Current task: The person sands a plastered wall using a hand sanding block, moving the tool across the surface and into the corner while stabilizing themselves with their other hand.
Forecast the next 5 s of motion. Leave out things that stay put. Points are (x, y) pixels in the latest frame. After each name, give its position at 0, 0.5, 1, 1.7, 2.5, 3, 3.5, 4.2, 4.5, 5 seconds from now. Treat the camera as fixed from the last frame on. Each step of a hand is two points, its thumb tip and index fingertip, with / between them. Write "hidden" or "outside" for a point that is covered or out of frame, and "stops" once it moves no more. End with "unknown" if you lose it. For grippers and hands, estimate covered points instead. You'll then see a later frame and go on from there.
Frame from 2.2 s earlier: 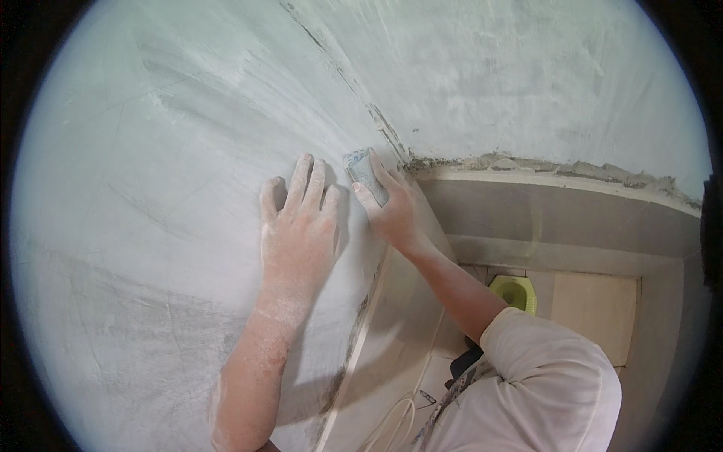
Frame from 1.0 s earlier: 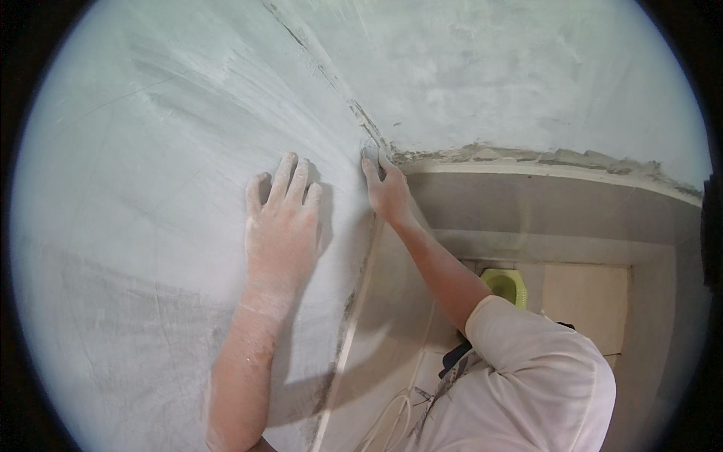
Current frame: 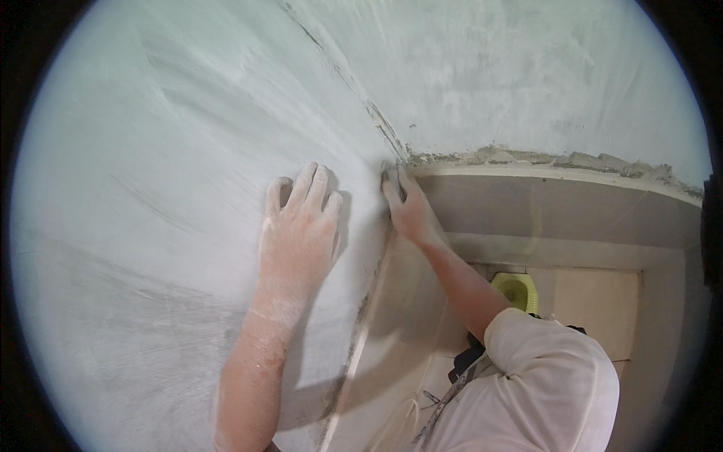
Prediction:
blue-grey sanding block: (393, 181) (390, 185) (385, 181) (393, 183) (364, 279) (374, 244) (384, 210) (364, 216) (361, 229) (362, 238)
dark grey sandpaper piece: (286, 192) (286, 194) (285, 196) (307, 196) (265, 318) (270, 309) (276, 300) (280, 302) (283, 304) (285, 346)
left hand: (332, 221)/(329, 199) (335, 220)/(334, 203) (336, 221)/(337, 202) (346, 231)/(353, 207) (304, 331)/(305, 317) (306, 323)/(307, 313) (314, 315)/(314, 302) (316, 320)/(316, 306) (319, 323)/(316, 309) (293, 336)/(271, 330)
right hand: (387, 186)/(395, 172) (382, 199)/(398, 173) (381, 193)/(396, 170) (386, 194)/(398, 182) (354, 300)/(372, 265) (365, 256)/(376, 235) (379, 216)/(387, 207) (362, 229)/(377, 204) (357, 248)/(372, 208) (356, 250)/(368, 213)

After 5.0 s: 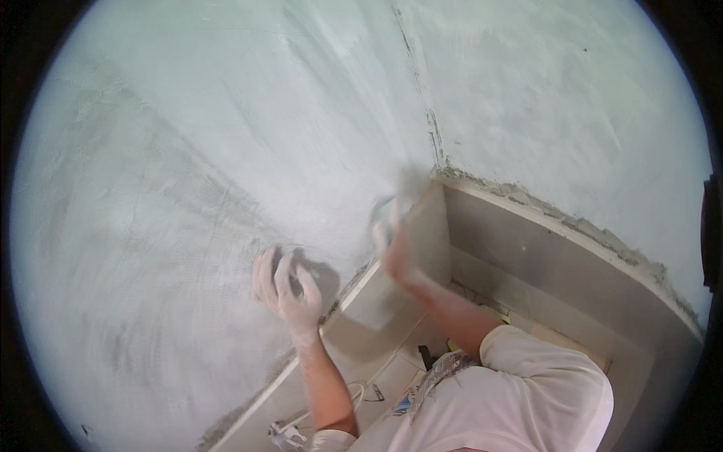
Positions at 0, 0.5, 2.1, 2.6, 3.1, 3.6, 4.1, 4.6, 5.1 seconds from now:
blue-grey sanding block: (384, 217) (376, 243) (396, 259) (393, 244) (367, 281) (361, 288) (365, 281) (371, 259) (350, 276)
dark grey sandpaper piece: (289, 275) (310, 312) (330, 349) (326, 341) (334, 332) (322, 330) (327, 331) (323, 333) (306, 316)
left hand: (299, 270)/(285, 256) (327, 307)/(278, 311) (341, 349)/(326, 338) (335, 333)/(325, 329) (351, 332)/(332, 322) (332, 335)/(329, 329) (335, 333)/(331, 329) (333, 335)/(333, 336) (316, 321)/(317, 316)
right hand: (375, 225)/(396, 199) (376, 256)/(384, 222) (388, 261)/(399, 239) (389, 253)/(403, 227) (364, 288)/(379, 259) (352, 301)/(373, 267) (363, 295)/(376, 265) (356, 275)/(383, 251) (339, 287)/(366, 266)

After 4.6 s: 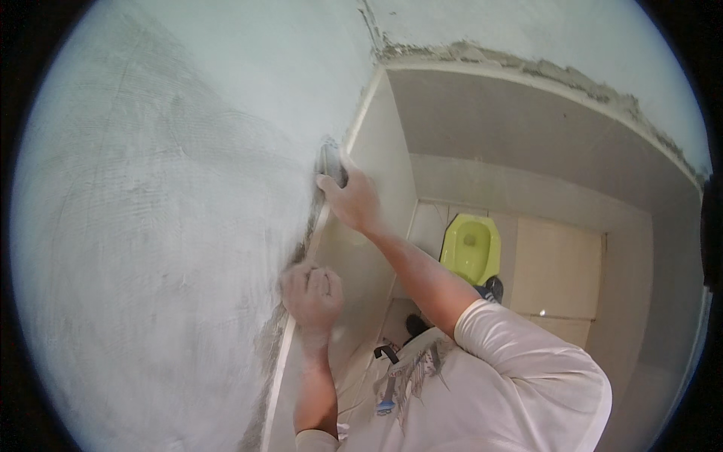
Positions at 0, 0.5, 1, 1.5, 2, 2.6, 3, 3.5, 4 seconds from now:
blue-grey sanding block: (332, 163) (314, 189) (317, 211) (313, 215) (321, 202) (314, 219) (337, 164) (342, 174) (342, 158)
dark grey sandpaper piece: (307, 275) (276, 254) (294, 261) (293, 258) (298, 260) (278, 273) (283, 225) (307, 225) (316, 217)
left hand: (321, 273)/(321, 274) (291, 255)/(291, 247) (304, 255)/(307, 254) (306, 255)/(310, 255) (310, 253)/(312, 254) (311, 265)/(313, 259) (307, 233)/(298, 212) (321, 237)/(313, 213) (329, 229)/(323, 207)
right hand: (321, 185)/(343, 152) (306, 204)/(329, 173) (313, 216)/(325, 183) (312, 211)/(322, 195) (316, 202)/(332, 174) (310, 222)/(323, 190) (332, 180)/(351, 151) (343, 176)/(356, 159) (338, 169)/(356, 137)

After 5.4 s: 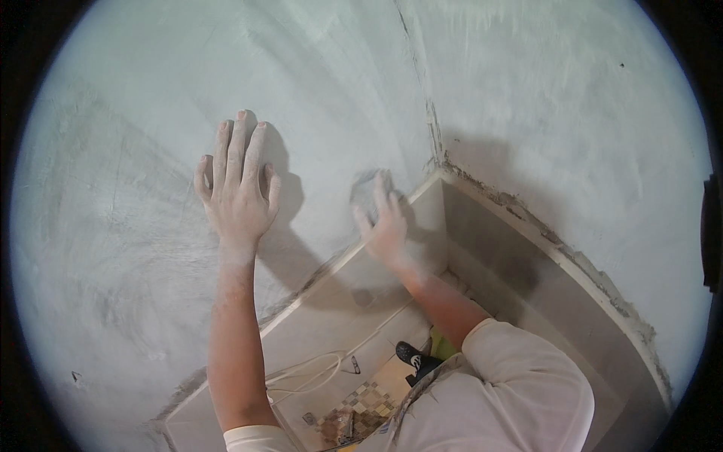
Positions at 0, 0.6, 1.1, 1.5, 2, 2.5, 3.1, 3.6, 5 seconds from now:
blue-grey sanding block: (369, 193) (396, 194) (416, 202) (429, 201) (434, 198) (431, 203) (411, 196) (385, 224) (385, 240)
dark grey sandpaper piece: (246, 144) (242, 154) (248, 160) (247, 163) (250, 165) (247, 167) (242, 171) (343, 219) (377, 271)
left hand: (262, 170)/(261, 127) (252, 173)/(255, 129) (255, 175)/(258, 134) (258, 174)/(259, 137) (261, 173)/(264, 140) (260, 173)/(260, 140) (260, 181)/(259, 143) (353, 210)/(329, 191) (390, 258)/(355, 240)
right hand: (363, 209)/(385, 177) (377, 212)/(390, 181) (396, 214)/(415, 190) (406, 217)/(420, 193) (416, 213)/(427, 194) (419, 211)/(430, 192) (400, 202)/(414, 187) (405, 236)/(390, 218) (408, 259)/(400, 236)

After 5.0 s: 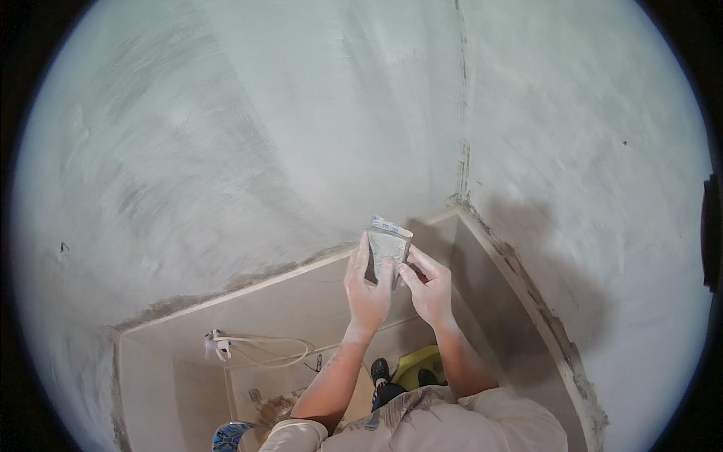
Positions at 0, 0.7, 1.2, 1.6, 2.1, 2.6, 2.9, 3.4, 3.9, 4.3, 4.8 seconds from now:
blue-grey sanding block: (389, 243) (382, 218) (405, 208) (367, 97) (300, 18) (342, 60) (295, 15) (324, 53) (340, 58) (328, 38) (356, 30)
dark grey sandpaper piece: (372, 266) (368, 252) (396, 231) (333, 99) (280, 28) (329, 63) (271, 21) (310, 62) (325, 66) (312, 44) (340, 43)
left hand: (386, 258)/(363, 233) (387, 244)/(364, 200) (392, 237)/(387, 191) (356, 123)/(353, 76) (283, 61)/(299, 15) (322, 83)/(342, 58) (304, 57)/(316, 20) (301, 83)/(318, 44) (314, 82)/(331, 52) (303, 66)/(328, 28) (361, 61)/(343, 8)
right hand: (401, 267)/(402, 246) (394, 248)/(393, 206) (399, 241)/(409, 190) (417, 67)/(418, 34) (422, 96)/(402, 28) (421, 100)/(399, 29) (425, 96)/(405, 27) unknown

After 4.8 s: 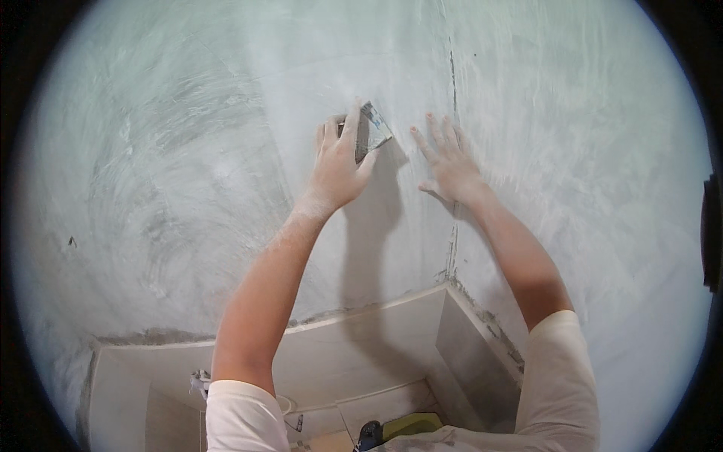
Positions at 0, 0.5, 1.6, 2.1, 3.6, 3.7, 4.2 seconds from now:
blue-grey sanding block: (374, 128) (392, 144) (466, 77) (438, 125) (408, 148) (420, 131) (425, 145)
dark grey sandpaper piece: (360, 138) (362, 147) (368, 126) (383, 135) (316, 71) (316, 69) (310, 75)
left hand: (375, 155)/(366, 107) (385, 135)/(377, 141) (379, 138)/(376, 123) (381, 135)/(383, 115) (328, 84)/(331, 67) (326, 82)/(329, 66) (320, 84)/(326, 65)
right hand: (422, 185)/(417, 127) (392, 176)/(408, 120) (471, 100)/(470, 70) (445, 140)/(445, 102) (401, 160)/(397, 138) (401, 152)/(399, 130) (400, 165)/(412, 143)

